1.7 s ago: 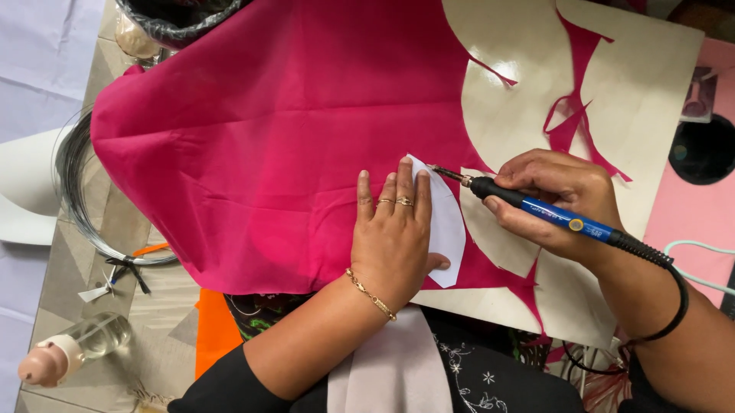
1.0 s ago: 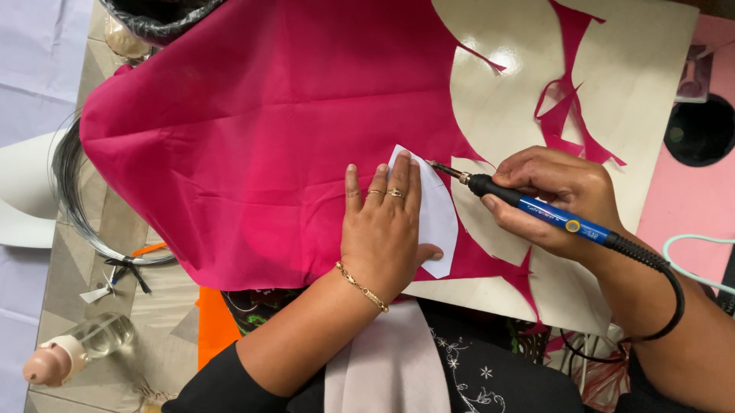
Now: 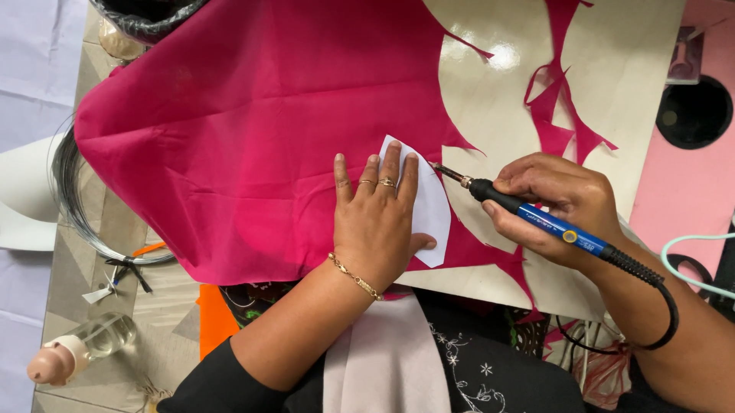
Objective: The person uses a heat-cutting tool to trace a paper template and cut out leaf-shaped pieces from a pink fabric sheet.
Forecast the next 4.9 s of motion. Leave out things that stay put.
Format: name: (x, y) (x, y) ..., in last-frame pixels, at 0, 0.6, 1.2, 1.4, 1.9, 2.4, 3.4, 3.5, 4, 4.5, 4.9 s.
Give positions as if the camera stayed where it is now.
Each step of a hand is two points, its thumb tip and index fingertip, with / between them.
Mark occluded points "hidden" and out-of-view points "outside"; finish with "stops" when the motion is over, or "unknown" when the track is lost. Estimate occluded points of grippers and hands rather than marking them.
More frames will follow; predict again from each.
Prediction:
blue and black soldering iron: (542, 219) (544, 230) (542, 247) (542, 252) (542, 260) (542, 272) (539, 298) (538, 300) (533, 308) (525, 317) (519, 327)
left hand: (432, 246)/(410, 156) (432, 246)/(428, 172) (430, 247)/(427, 174) (430, 247)/(428, 172) (429, 245)/(431, 182) (429, 246)/(431, 183) (426, 244)/(434, 193) (425, 243)/(434, 198) stops
right hand: (484, 205)/(497, 194) (488, 213)/(501, 202) (488, 224)/(500, 215) (489, 226)/(502, 218) (491, 234)/(504, 226) (493, 243)/(506, 239) (492, 264)/(505, 258) (492, 265)/(506, 261) (489, 272)/(506, 270) (485, 278)/(501, 278) (481, 290)/(498, 290)

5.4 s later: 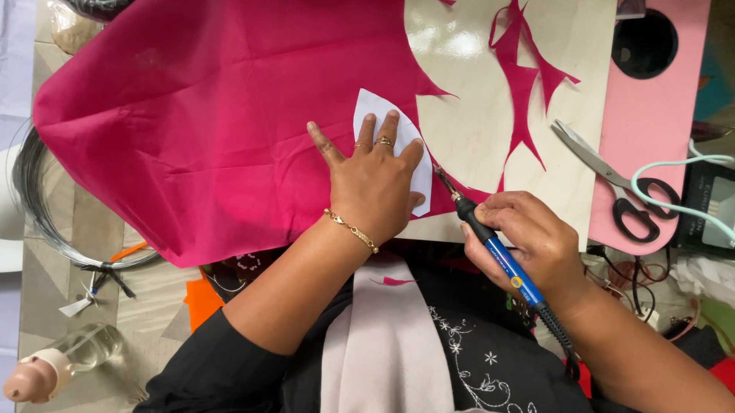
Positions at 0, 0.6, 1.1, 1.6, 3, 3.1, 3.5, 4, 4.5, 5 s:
blue and black soldering iron: (501, 255) (494, 267) (488, 278) (482, 291) (476, 323) (477, 327) (476, 335) (508, 225) (490, 190) (539, 163)
triangular pink fabric scrap: (444, 200) (444, 200) (444, 200) (444, 200) (444, 200) (444, 200) (444, 200) (447, 200) (444, 195) (491, 167)
right hand: (467, 223)/(482, 222) (462, 233)/(477, 232) (457, 244)/(473, 243) (452, 256)/(468, 257) (447, 287)/(464, 289) (446, 290)/(463, 292) (445, 299)/(462, 298) (469, 208)/(493, 200) (445, 191)/(479, 159) (488, 169)/(527, 135)

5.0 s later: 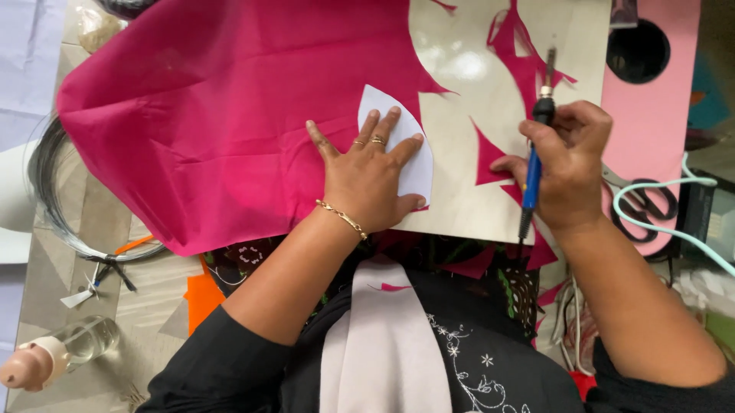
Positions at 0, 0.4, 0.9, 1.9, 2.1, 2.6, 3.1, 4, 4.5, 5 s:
blue and black soldering iron: (536, 155) (536, 144) (439, 72) (412, 29) (406, 51) (408, 44) (576, 190) (399, 186) (397, 176) (391, 174)
triangular pink fabric scrap: (490, 162) (428, 131) stops
left hand: (424, 203)/(419, 138) (421, 196)/(417, 138) (407, 179)/(417, 138) (412, 185)/(400, 121) (412, 187)/(400, 120) (412, 186)/(401, 122) (368, 122)/(375, 139) (388, 98)/(389, 109) stops
right hand: (488, 161)/(525, 128) (494, 120)/(512, 107) (394, 91)/(425, 42) (364, 55)/outside (370, 65)/(388, 20) (374, 55)/(389, 15) (541, 159)/(562, 151) (364, 162)/(374, 157) (363, 155)/(373, 152) (361, 154)/(369, 152)

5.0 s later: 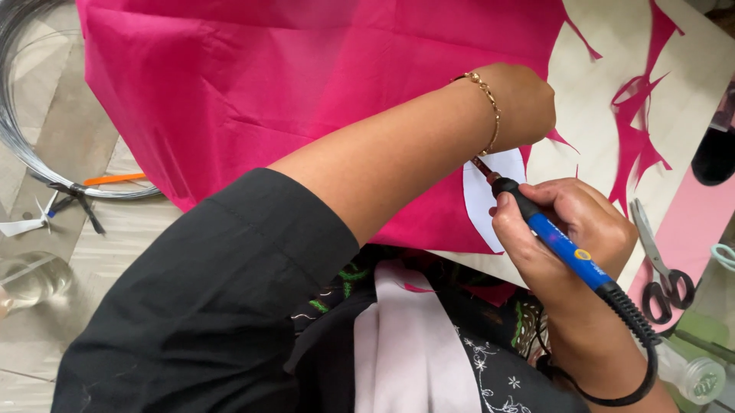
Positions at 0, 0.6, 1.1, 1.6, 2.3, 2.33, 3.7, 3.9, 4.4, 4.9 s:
blue and black soldering iron: (548, 233) (547, 235) (546, 242) (548, 248) (551, 255) (551, 255) (570, 280) (574, 282) (577, 282) (582, 282)
left hand: (496, 118)/(497, 130) (496, 122)/(504, 130) (497, 123)/(502, 132) (496, 122)/(503, 131) (488, 126)/(498, 134) (488, 126)/(497, 135) (488, 131)/(492, 143) (484, 134)/(493, 145) (487, 138)/(490, 154) (487, 144)/(488, 157)
right hand: (509, 196)/(524, 198) (507, 199)/(523, 201) (506, 207)/(521, 211) (507, 213)/(523, 218) (507, 222)/(522, 222) (507, 222)/(522, 223) (519, 246)/(534, 250) (522, 249)/(536, 252) (525, 251)/(542, 254) (528, 255)/(546, 257)

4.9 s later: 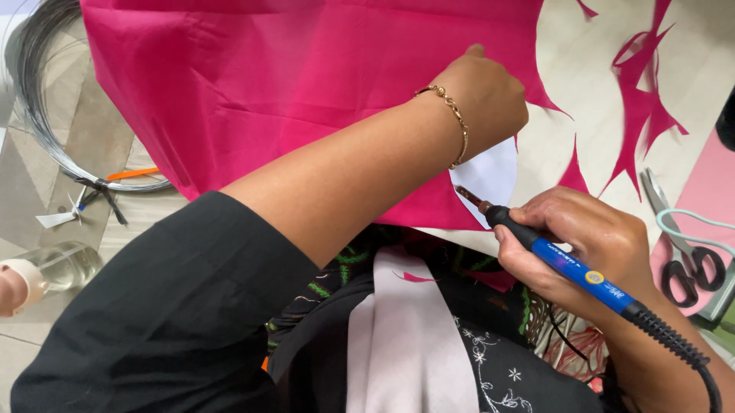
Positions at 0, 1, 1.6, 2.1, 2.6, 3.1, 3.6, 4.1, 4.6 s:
blue and black soldering iron: (552, 255) (569, 261) (575, 263) (580, 266) (587, 275) (591, 277) (590, 280) (599, 286) (604, 292)
left hand: (471, 121)/(473, 135) (466, 134)/(469, 139) (469, 140)/(473, 137) (471, 144)/(472, 141) (473, 137)/(469, 143) (462, 182)/(478, 139) (469, 157)/(477, 140) (469, 155)/(475, 140) (475, 203)/(479, 137)
right hand: (497, 229)/(516, 229) (514, 236)/(530, 237) (519, 241)/(537, 240) (523, 242)/(543, 243) (531, 253)/(549, 249) (532, 255)/(552, 251) (532, 258)/(553, 253) (538, 265)/(558, 261) (541, 270)/(562, 266)

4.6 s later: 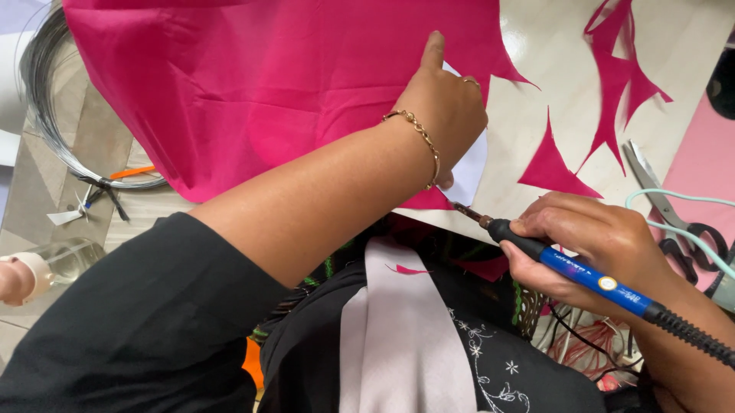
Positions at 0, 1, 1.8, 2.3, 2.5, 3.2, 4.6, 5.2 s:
blue and black soldering iron: (562, 263) (569, 272) (611, 269) (609, 229) (608, 226) (603, 216) (617, 196) (632, 198)
left hand: (448, 185)/(451, 119) (461, 193)/(444, 129) (452, 195)/(448, 119) (451, 194)/(448, 117) (449, 190)/(450, 117) (448, 194)/(456, 116) (438, 176)/(448, 121) (447, 183)/(454, 110)
right hand: (499, 243)/(520, 239) (507, 253)/(526, 246) (534, 252)/(547, 243) (542, 228)/(548, 226) (540, 225)/(548, 222) (537, 218)/(545, 216) (553, 201)/(559, 198) (566, 203)/(570, 199)

